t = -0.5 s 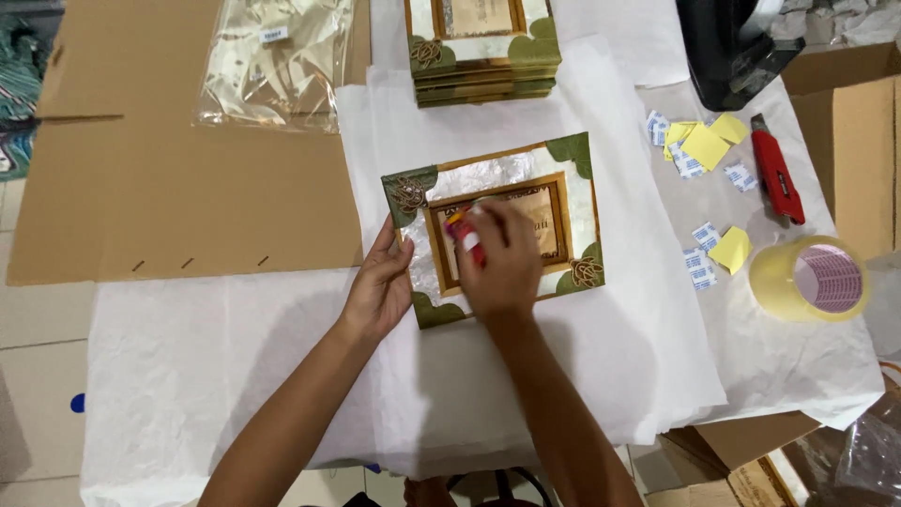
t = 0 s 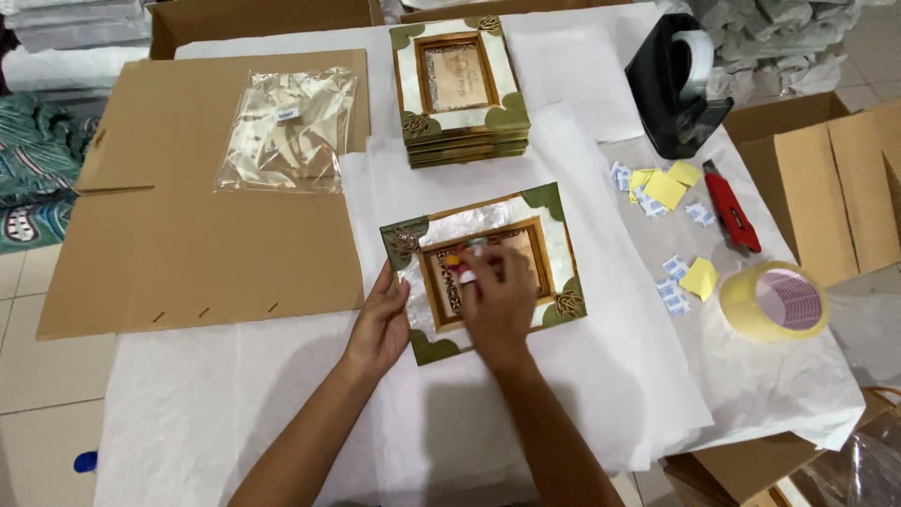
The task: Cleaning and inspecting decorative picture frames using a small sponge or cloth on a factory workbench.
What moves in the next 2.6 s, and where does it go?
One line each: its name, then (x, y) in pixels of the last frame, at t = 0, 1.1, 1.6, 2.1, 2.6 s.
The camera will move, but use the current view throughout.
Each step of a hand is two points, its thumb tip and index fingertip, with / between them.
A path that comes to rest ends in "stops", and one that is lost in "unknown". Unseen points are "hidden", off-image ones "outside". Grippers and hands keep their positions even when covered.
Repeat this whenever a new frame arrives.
small multicolored cloth: (463, 263) (464, 261) (481, 257) (440, 268) (503, 251)
right hand: (477, 275)/(464, 260) (475, 273)/(461, 258) (490, 267)/(480, 250) (445, 282)/(430, 267) (511, 258)/(506, 240)

